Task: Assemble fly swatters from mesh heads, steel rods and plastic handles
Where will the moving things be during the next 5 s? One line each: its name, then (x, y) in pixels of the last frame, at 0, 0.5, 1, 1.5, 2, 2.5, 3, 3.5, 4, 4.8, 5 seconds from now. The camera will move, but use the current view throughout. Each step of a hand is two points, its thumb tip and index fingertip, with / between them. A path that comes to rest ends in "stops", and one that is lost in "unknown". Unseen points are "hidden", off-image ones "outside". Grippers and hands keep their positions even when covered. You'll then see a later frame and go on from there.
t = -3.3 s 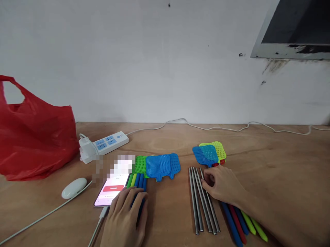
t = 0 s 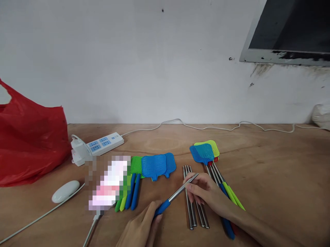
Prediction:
blue plastic handle: (160, 205) (164, 203) (174, 195) (225, 217) (229, 215) (230, 216) (229, 217) (229, 217) (228, 216) (228, 218) (229, 219)
steel rod: (182, 188) (188, 176) (195, 168) (202, 174) (201, 175) (197, 179) (188, 191) (189, 191) (190, 190) (191, 191) (192, 191)
right hand: (183, 185)/(185, 191) (192, 170)/(187, 175) (199, 161)/(193, 166) (195, 161)/(193, 170) (195, 162)/(190, 171) (190, 169)/(184, 179) (182, 187)/(173, 195) (182, 188)/(174, 194) (183, 192)/(177, 192) (182, 191)/(178, 190) (182, 192)/(178, 193)

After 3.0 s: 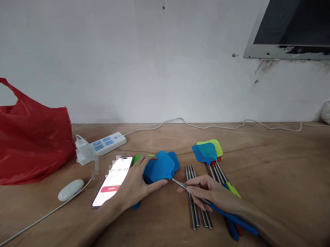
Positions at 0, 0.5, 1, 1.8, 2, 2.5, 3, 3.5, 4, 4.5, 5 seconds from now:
blue plastic handle: (234, 218) (233, 218) (232, 218) (232, 219) (233, 220) (235, 222) (236, 217) (174, 195) (158, 200) (158, 213) (158, 204)
steel rod: (191, 191) (192, 191) (193, 190) (194, 191) (195, 192) (197, 194) (199, 185) (194, 169) (183, 180) (184, 189) (189, 179)
blue mesh swatter head: (159, 167) (159, 168) (158, 166) (160, 167) (161, 168) (162, 169) (167, 159) (216, 146) (216, 156) (215, 162) (225, 148)
left hand: (166, 179)/(159, 160) (166, 182)/(156, 157) (167, 184)/(153, 148) (160, 177)/(154, 150) (158, 176)/(154, 150) (160, 176)/(156, 152) (154, 168)/(149, 149) (160, 172)/(156, 187) (174, 191)/(168, 202) (181, 199)/(169, 213) (176, 192)/(167, 211)
right hand: (185, 187)/(176, 195) (185, 188)/(177, 194) (185, 192)/(179, 192) (185, 192)/(180, 190) (185, 192)/(180, 193) (184, 193)/(180, 195) (190, 180)/(186, 189) (200, 162)/(196, 164) (196, 171)/(191, 170) (194, 177)/(194, 181) (207, 162)/(206, 162)

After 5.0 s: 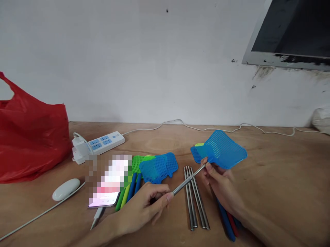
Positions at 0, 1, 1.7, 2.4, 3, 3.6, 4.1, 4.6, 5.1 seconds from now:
blue plastic handle: (157, 204) (159, 200) (158, 194) (155, 192) (180, 218) (220, 220) stops
steel rod: (188, 180) (184, 179) (183, 176) (181, 176) (196, 182) (208, 184) (209, 187) hidden hidden
blue mesh swatter head: (224, 150) (213, 151) (216, 155) (215, 157) (213, 150) (198, 152) (197, 158) stops
left hand: (175, 193)/(166, 211) (174, 194)/(165, 205) (169, 191)/(165, 200) (166, 189)/(163, 198) (173, 195)/(162, 216) (161, 185)/(166, 184) (165, 190)/(172, 192) (142, 176)/(139, 181) (139, 181)/(136, 186)
right hand: (206, 163)/(205, 163) (203, 162)/(199, 163) (210, 157)/(205, 165) (207, 162)/(197, 166) (202, 164)/(197, 171) (199, 164)/(209, 176) (203, 169)/(210, 176) (195, 178)/(200, 183) (197, 181)/(202, 186)

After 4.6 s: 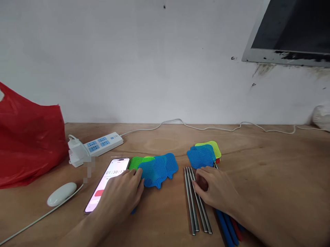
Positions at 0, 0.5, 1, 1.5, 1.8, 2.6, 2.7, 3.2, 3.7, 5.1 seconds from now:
blue plastic handle: (138, 195) (137, 192) (142, 197) (162, 208) (160, 209) (159, 205) (158, 205) (160, 208) (173, 216) (236, 231)
steel rod: (201, 200) (201, 200) (204, 202) (207, 178) (198, 172) (195, 175) (195, 176) (191, 185) (195, 176) (195, 201)
blue mesh swatter head: (153, 172) (153, 172) (153, 172) (153, 172) (153, 172) (153, 172) (153, 172) (153, 172) (153, 172) (155, 180)
left hand: (140, 178)/(137, 184) (138, 184)/(134, 188) (146, 191)/(139, 201) (168, 209)/(166, 212) (167, 209)/(165, 211) (167, 203)/(163, 208) (167, 202)/(163, 208) (169, 208)/(164, 212) (165, 196)/(164, 198) (163, 191)/(155, 166)
right hand: (196, 180)/(200, 185) (198, 183)/(202, 187) (198, 184)/(204, 191) (205, 162)/(206, 168) (203, 162)/(202, 165) (202, 167)/(198, 171) (202, 167)/(199, 171) (187, 185)/(182, 186) (197, 171)/(191, 178) (190, 191)/(184, 207)

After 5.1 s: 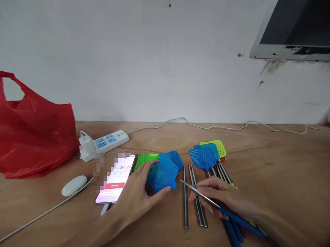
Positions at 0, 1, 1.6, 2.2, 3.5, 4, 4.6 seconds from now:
blue plastic handle: (242, 222) (238, 222) (238, 219) (237, 221) (219, 215) (166, 213) (160, 208)
steel rod: (201, 195) (197, 197) (197, 193) (198, 197) (209, 172) (193, 180) (186, 184)
blue mesh swatter head: (162, 174) (162, 172) (157, 171) (158, 175) (202, 138) (217, 155) (218, 157)
left hand: (168, 186)/(160, 162) (168, 184)/(159, 161) (156, 170)/(150, 151) (158, 172)/(152, 152) (166, 181)/(168, 189) (174, 193)/(167, 209) (178, 200)/(168, 218)
right hand: (195, 187)/(189, 202) (191, 193)/(187, 207) (191, 188)/(186, 199) (191, 198)/(188, 206) (206, 159)/(202, 167) (199, 171)/(191, 175) (199, 174)/(196, 174)

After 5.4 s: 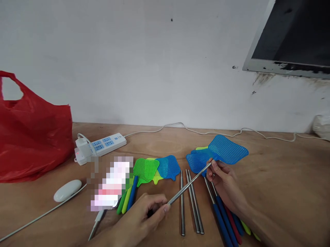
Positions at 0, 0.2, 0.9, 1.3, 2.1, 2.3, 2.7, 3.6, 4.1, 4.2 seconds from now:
blue plastic handle: (154, 215) (151, 210) (152, 209) (150, 209) (157, 209) (173, 214) (220, 221) (205, 222) (205, 225) (206, 225)
steel rod: (189, 184) (189, 181) (181, 191) (180, 189) (183, 191) (194, 182) (207, 186) (200, 186) stops
blue mesh swatter head: (227, 150) (232, 149) (218, 167) (215, 168) (216, 168) (218, 155) (198, 152) (195, 160) (193, 160) (192, 160)
left hand: (172, 204)/(160, 223) (170, 201)/(164, 216) (170, 203)/(162, 216) (168, 201)/(162, 215) (175, 202)/(169, 217) (173, 197)/(168, 216) (172, 202)/(168, 213) (160, 191)/(155, 175) (144, 184)/(155, 175) (142, 184)/(153, 174)
right hand: (212, 160)/(210, 164) (214, 159)/(212, 162) (198, 177)/(193, 179) (207, 166)/(203, 181) (195, 182)/(188, 182) (202, 172)/(196, 178) (198, 169)/(203, 175) (193, 181)/(195, 185) (193, 186)/(198, 191) (193, 187)/(199, 193)

